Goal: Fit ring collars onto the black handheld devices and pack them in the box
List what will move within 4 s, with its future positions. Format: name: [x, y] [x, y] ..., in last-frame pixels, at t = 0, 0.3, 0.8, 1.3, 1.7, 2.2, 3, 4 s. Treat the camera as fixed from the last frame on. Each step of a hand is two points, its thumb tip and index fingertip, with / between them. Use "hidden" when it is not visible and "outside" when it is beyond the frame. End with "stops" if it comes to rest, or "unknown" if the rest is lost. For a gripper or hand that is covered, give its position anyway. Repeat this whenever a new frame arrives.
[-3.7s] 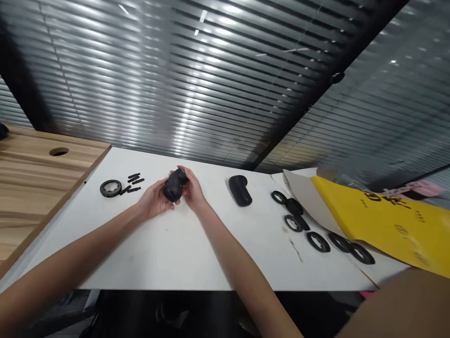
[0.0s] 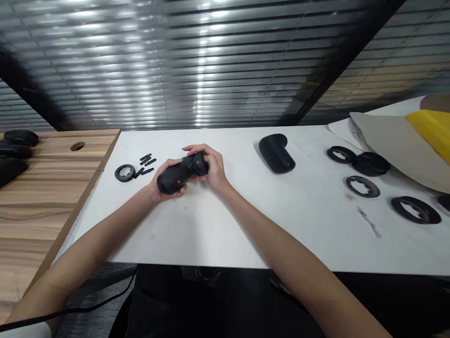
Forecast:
black handheld device: [177, 175] [175, 175] [184, 176] [187, 178] [186, 184] [189, 188] [182, 186] [189, 186]
black ring collar: [200, 163] [199, 168] [199, 169] [198, 171] [192, 174] [190, 178] [185, 177] [191, 178]
left hand: [181, 159]/[198, 169] [183, 159]/[199, 164] [182, 151]/[199, 170] [183, 149]/[199, 173] [193, 162]/[197, 179] [194, 166]/[200, 168] [189, 164]/[194, 171] [192, 165]/[200, 166]
right hand: [202, 155]/[191, 157] [196, 157]/[190, 160] [198, 152]/[186, 155] [196, 153]/[186, 157] [188, 149]/[183, 163] [200, 145]/[188, 164] [188, 158]/[185, 153] [200, 151]/[188, 165]

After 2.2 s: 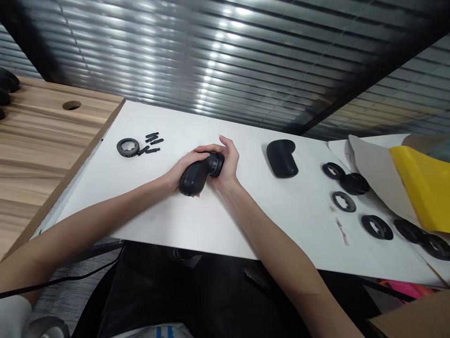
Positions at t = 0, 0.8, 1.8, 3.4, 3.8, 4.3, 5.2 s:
black handheld device: [197, 175] [191, 172] [196, 173] [195, 175] [189, 150] [191, 151] [196, 148]
black ring collar: [217, 164] [211, 163] [216, 165] [212, 161] [208, 140] [210, 143] [214, 139]
left hand: [207, 153]/[211, 156] [203, 150]/[204, 159] [206, 152]/[209, 155] [206, 151]/[201, 145] [201, 139]/[193, 138] [200, 135]/[195, 139] [193, 131]/[196, 126]
right hand: [219, 132]/[202, 150] [206, 143]/[203, 137] [217, 138]/[201, 151] [217, 141]/[203, 145] [212, 127]/[201, 142] [210, 136]/[207, 128] [220, 123]/[208, 138]

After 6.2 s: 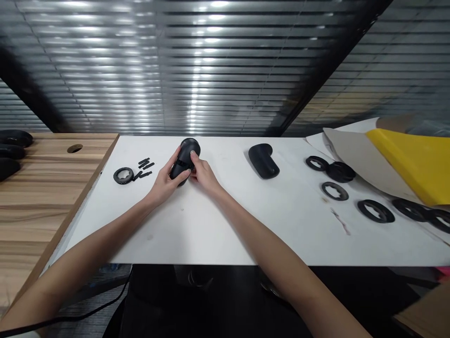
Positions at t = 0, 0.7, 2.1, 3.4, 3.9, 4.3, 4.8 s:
black handheld device: [184, 161] [184, 161] [181, 163] [183, 160] [186, 161] [177, 162] [199, 173]
black ring collar: [191, 146] [192, 145] [188, 148] [189, 145] [178, 148] [184, 165] [193, 189]
left hand: [190, 169]/[182, 146] [191, 169]/[181, 149] [190, 167]/[179, 149] [179, 156]/[178, 153] [183, 160]/[180, 156] [184, 163]/[162, 155] [197, 175]/[192, 166]
right hand: [190, 150]/[195, 170] [191, 146]/[193, 172] [185, 150]/[191, 176] [191, 147]/[189, 173] [196, 145]/[187, 169] [196, 149]/[188, 151] [240, 143]/[215, 157]

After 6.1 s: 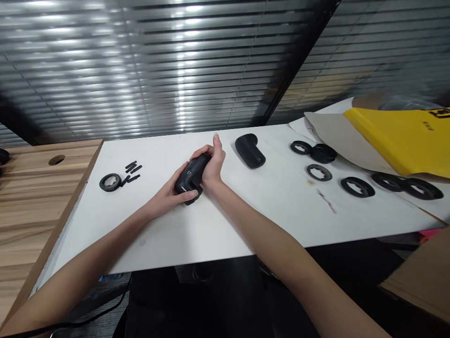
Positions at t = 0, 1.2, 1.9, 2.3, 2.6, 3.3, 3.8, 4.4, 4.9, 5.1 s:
black handheld device: [192, 176] [190, 172] [187, 170] [184, 170] [185, 171] [190, 175] stops
black ring collar: [192, 196] [189, 191] [182, 189] [177, 187] [177, 188] [189, 195] stops
left hand: [195, 192]/[190, 161] [195, 183]/[190, 161] [183, 177]/[191, 169] [175, 173]/[190, 176] [176, 175]/[190, 176] [194, 185]/[189, 163] [192, 184]/[185, 161] [193, 185]/[192, 162] stops
right hand: [217, 131]/[198, 157] [213, 132]/[198, 154] [227, 135]/[215, 154] [220, 141]/[214, 156] [221, 136]/[213, 158] [229, 140]/[213, 155] [210, 133]/[192, 155] [217, 139]/[199, 157] [221, 137]/[200, 156] [222, 138]/[200, 154]

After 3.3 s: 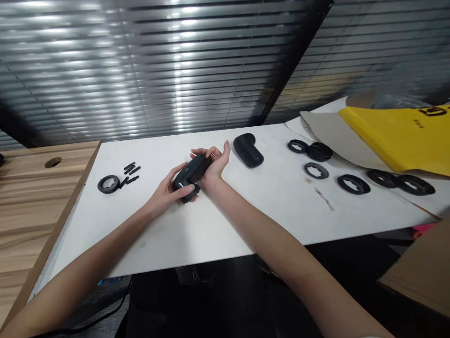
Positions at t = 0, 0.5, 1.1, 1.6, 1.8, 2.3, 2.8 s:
right hand: [227, 140]/[211, 155] [208, 133]/[191, 155] [216, 139]/[198, 157] [219, 137]/[199, 156] [220, 138]/[199, 155] [208, 137]/[190, 149] [205, 138]/[185, 141]

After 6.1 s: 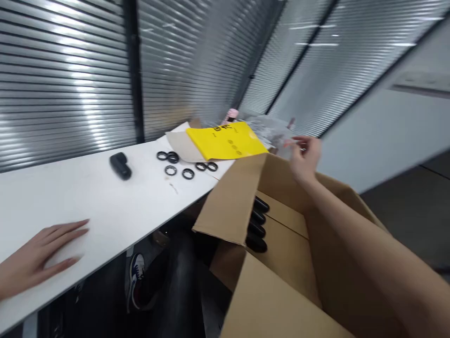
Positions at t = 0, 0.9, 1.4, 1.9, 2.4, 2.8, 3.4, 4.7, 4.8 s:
black handheld device: hidden hidden hidden outside [6, 202] [22, 202] [11, 212] outside outside
black ring collar: [173, 157] [173, 157] [173, 157] [173, 157] [173, 157] [173, 157] [173, 157] [130, 138] [104, 145]
left hand: [76, 244]/[91, 227] outside unknown
right hand: [295, 142]/[289, 138] [12, 219]/[17, 221] [20, 215]/[22, 221] [20, 200]/[16, 200] [37, 183]/[45, 177] [48, 182]/[58, 184] [52, 182]/[63, 179] [123, 131]/[124, 139] [96, 135]/[98, 142]

